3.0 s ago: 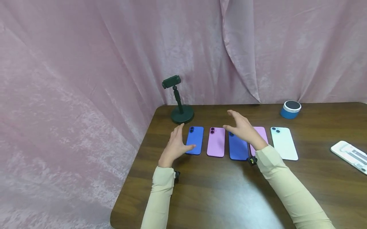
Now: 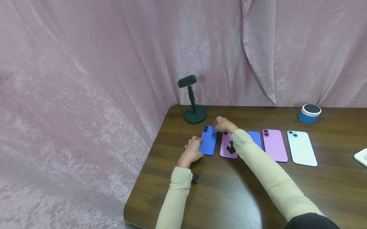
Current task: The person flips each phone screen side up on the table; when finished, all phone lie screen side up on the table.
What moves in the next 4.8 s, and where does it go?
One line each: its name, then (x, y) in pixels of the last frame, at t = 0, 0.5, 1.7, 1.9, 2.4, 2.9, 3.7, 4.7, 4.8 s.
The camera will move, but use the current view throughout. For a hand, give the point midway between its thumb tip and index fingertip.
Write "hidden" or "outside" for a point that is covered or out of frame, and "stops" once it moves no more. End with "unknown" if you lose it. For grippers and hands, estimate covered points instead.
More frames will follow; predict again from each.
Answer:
left hand: (202, 147) (207, 144) (208, 138) (207, 138) (203, 139) (202, 140) (201, 144) (202, 146) (204, 144)
right hand: (212, 129) (212, 124) (211, 121) (209, 121) (205, 123) (205, 124) (209, 130) stops

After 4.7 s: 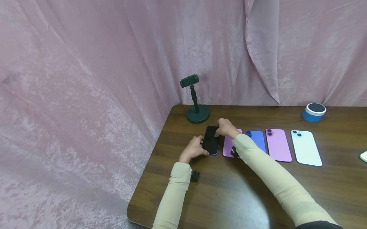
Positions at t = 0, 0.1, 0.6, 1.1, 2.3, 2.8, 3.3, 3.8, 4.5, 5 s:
pink phone: (232, 143) (232, 143) (232, 143) (232, 143) (234, 143) (234, 143) (236, 143) (238, 142) (240, 142) (237, 139)
left hand: (205, 145) (206, 143) (216, 136) (226, 139) (232, 148) (232, 148) (234, 147) (238, 146) (240, 141) (233, 139)
right hand: (214, 130) (214, 128) (219, 121) (230, 123) (235, 128) (235, 129) (237, 128) (240, 126) (240, 123) (236, 121)

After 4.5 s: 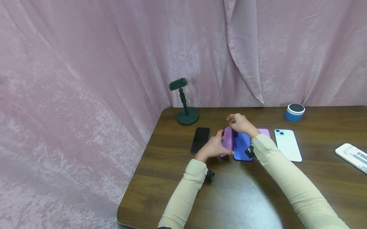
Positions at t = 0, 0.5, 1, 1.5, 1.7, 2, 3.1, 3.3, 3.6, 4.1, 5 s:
pink phone: (227, 141) (224, 139) (220, 139) stops
left hand: (227, 140) (221, 139) (218, 141) (217, 142) (216, 143) (215, 144) (215, 145) (215, 145) (215, 144) (216, 144) (231, 138)
right hand: (227, 123) (223, 122) (218, 125) (218, 126) (218, 128) (217, 129) (220, 134) (220, 135) (220, 136) (220, 136) (228, 124)

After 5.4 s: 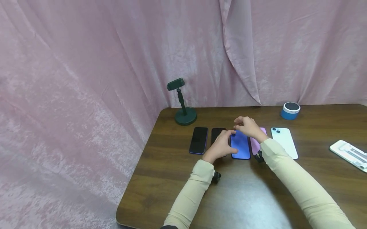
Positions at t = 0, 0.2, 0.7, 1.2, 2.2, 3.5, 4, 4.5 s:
left hand: (235, 141) (237, 145) (238, 150) (238, 151) (239, 151) (246, 140) (240, 140) (237, 142)
right hand: (232, 124) (235, 127) (239, 130) (240, 129) (239, 127) (241, 124) (237, 127) (236, 127)

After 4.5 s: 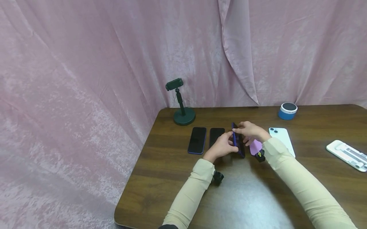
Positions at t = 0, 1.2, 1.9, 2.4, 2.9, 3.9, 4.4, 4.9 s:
left hand: (235, 142) (229, 139) (230, 138) (231, 137) (240, 136) (258, 145) (258, 149) (258, 150)
right hand: (234, 127) (236, 135) (236, 136) (236, 137) (242, 127) (254, 126) stops

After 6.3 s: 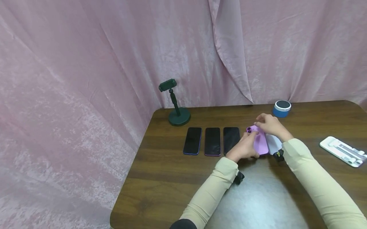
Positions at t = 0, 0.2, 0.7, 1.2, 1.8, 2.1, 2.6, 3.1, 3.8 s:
pink phone: (257, 140) (257, 140) (255, 140) (252, 139) (250, 137) (252, 140) (253, 140) stops
left hand: (256, 144) (258, 142) (256, 137) (252, 136) (251, 136) (251, 140) (247, 143) (245, 136) (248, 136)
right hand: (253, 121) (253, 120) (251, 120) (249, 120) (245, 127) (247, 131) (249, 136) (251, 136) (254, 137)

